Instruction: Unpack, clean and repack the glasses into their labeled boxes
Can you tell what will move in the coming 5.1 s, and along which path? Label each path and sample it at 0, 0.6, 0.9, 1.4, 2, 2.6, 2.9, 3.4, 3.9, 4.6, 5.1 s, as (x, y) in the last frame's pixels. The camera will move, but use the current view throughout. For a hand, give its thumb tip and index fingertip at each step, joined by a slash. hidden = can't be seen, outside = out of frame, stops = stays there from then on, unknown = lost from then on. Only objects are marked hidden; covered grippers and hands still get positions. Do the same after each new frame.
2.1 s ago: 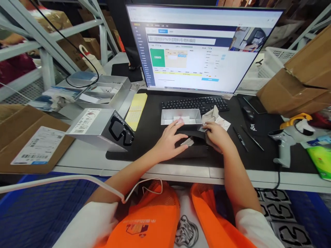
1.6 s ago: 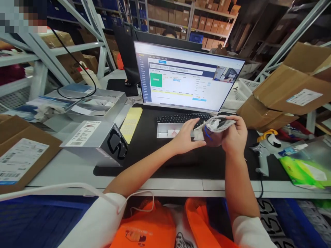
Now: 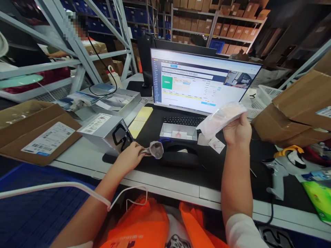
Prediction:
black glasses case: (180, 156) (180, 156) (180, 156) (180, 156) (183, 161) (184, 150) (183, 119) (182, 130) (182, 132) (184, 136) (173, 130)
white protective sleeve: (221, 120) (195, 135) (215, 127) (221, 125) (220, 125) (231, 126) (239, 123) (232, 126) (228, 124) (218, 125) (224, 124)
mirrored sports sunglasses: (223, 118) (196, 131) (216, 125) (223, 124) (221, 124) (232, 124) (240, 121) (233, 124) (229, 123) (219, 123) (225, 122)
plastic-wrapped lens insert with blue tag: (153, 149) (144, 150) (144, 150) (144, 150) (144, 150) (144, 150) (144, 150) (144, 150) (144, 150) (144, 150) (157, 151)
left hand: (143, 153)/(142, 149) (191, 134)/(189, 123) (173, 149)/(179, 139) (180, 155)/(180, 155) (177, 161)/(176, 158) (174, 160)/(168, 159) (175, 130)/(169, 128) (168, 135)/(171, 134) (166, 134)/(175, 133) (182, 141)/(187, 125) (153, 150)/(153, 151)
right hand: (245, 108)/(234, 109) (207, 116)/(202, 116) (233, 111)/(226, 110) (241, 111)/(235, 109) (237, 110)/(231, 110) (253, 111)/(247, 111) (263, 112)/(257, 110) (255, 111)/(249, 108) (249, 110)/(242, 109) (234, 110)/(230, 110) (242, 109)/(237, 109)

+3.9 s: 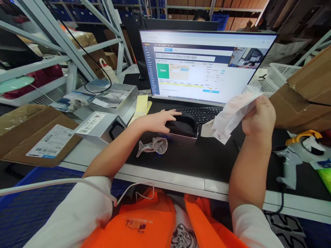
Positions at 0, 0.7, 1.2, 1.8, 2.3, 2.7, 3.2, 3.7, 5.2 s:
black glasses case: (182, 126) (185, 130) (171, 125) stops
white protective sleeve: (234, 113) (221, 116) (230, 114) (240, 114) (237, 115) (200, 111) (189, 106) (187, 109) (187, 130)
mirrored sports sunglasses: (236, 112) (224, 113) (231, 111) (239, 111) (234, 113) (199, 111) (190, 107) (187, 110) (201, 109)
plastic-wrapped lens insert with blue tag: (154, 146) (154, 146) (159, 147) (190, 130) (196, 133) (191, 133) stops
left hand: (166, 129)/(175, 127) (184, 135)/(188, 117) (155, 145)/(155, 146) (193, 133)/(190, 132) (198, 131)/(193, 135) (196, 127)/(191, 115) (180, 121)/(179, 108) (178, 121)/(178, 108) (190, 129)/(187, 129)
right hand: (260, 95)/(252, 93) (242, 95)/(237, 96) (251, 94)/(245, 95) (265, 94)/(255, 94) (259, 94)/(248, 95) (219, 100)/(216, 97) (214, 106)/(210, 108) (206, 111)/(203, 110) (230, 106)/(225, 103)

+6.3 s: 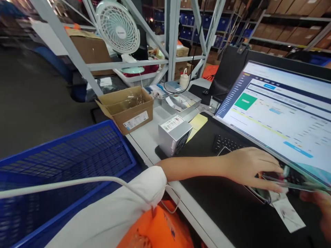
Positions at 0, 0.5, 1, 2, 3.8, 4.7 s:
mirrored sports sunglasses: (295, 180) (284, 181) (286, 164) (291, 196) (258, 135) (274, 195)
light gray cleaning cloth: (278, 192) (278, 192) (278, 192) (278, 192) hidden outside
left hand: (282, 188)/(280, 176) (282, 172)/(282, 171) (265, 145)/(267, 159) (286, 204)/(300, 185) (259, 141)/(266, 128) (265, 178)/(281, 181)

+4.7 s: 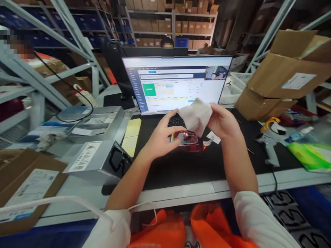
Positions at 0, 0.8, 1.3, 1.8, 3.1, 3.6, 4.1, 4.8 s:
mirrored sports sunglasses: (187, 141) (184, 140) (181, 138) (182, 136) (184, 136) (175, 123) (184, 121) (184, 127)
light gray cleaning cloth: (197, 116) (195, 122) (181, 139) (189, 148) (194, 144) (211, 113) (184, 129) (194, 130)
left hand: (179, 136)/(185, 131) (175, 135)/(181, 129) (173, 132)/(176, 135) (179, 134)/(181, 131) (182, 136)/(187, 132) (164, 126)/(164, 120) (172, 126)/(175, 118) (176, 128)/(180, 120)
right hand: (209, 105)/(209, 110) (207, 111)/(208, 104) (190, 134)/(192, 130) (191, 134)/(201, 141) (193, 140)/(194, 144) (205, 114)/(201, 116) (178, 129)/(176, 131) (194, 118)/(190, 119)

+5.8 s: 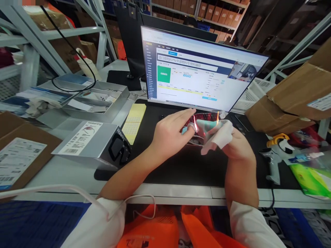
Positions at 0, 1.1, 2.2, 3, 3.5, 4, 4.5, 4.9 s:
mirrored sports sunglasses: (199, 125) (186, 125) (196, 136) (203, 144) (184, 123) (201, 136) (195, 133) (198, 136)
light gray cleaning cloth: (218, 136) (240, 125) (207, 147) (210, 139) (199, 139) (220, 126) (203, 132) (211, 127)
left hand: (187, 123)/(197, 112) (195, 125)/(202, 116) (204, 140)/(207, 131) (209, 149)/(211, 136) (185, 123)/(181, 107) (208, 146)/(200, 136) (201, 139)/(192, 128) (205, 144)/(197, 133)
right hand: (215, 132)/(208, 133) (238, 122)/(229, 124) (202, 146)/(201, 152) (204, 143)/(198, 147) (198, 134)/(192, 144) (208, 126)/(205, 132) (193, 130)/(191, 136) (199, 129)/(198, 134)

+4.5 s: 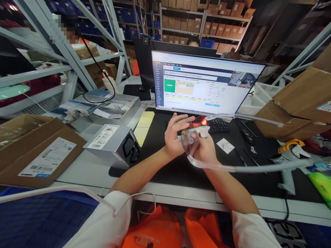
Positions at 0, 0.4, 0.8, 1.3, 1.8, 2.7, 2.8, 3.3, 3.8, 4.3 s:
mirrored sports sunglasses: (192, 132) (195, 135) (195, 137) (189, 132) (188, 127) (196, 141) (199, 142) (198, 139) (196, 142) (182, 125)
light gray cleaning cloth: (201, 132) (208, 128) (208, 131) (196, 134) (222, 127) (219, 142) (211, 149) (206, 149) (204, 147) (226, 133)
left hand: (196, 137)/(189, 128) (200, 141)/(192, 131) (200, 142)/(195, 132) (192, 138)/(185, 127) (189, 127)/(186, 118) (203, 143)/(208, 132) (206, 149)/(210, 137) (205, 146)/(204, 137) (205, 150)/(207, 137) (178, 122)/(182, 111)
right hand: (192, 131)/(191, 137) (197, 130)/(197, 135) (198, 132)/(197, 133) (188, 134)/(183, 135) (215, 129)/(214, 136) (212, 146)/(207, 151) (204, 149)/(201, 152) (200, 147)/(201, 152) (202, 149)/(200, 152) (224, 130)/(215, 137)

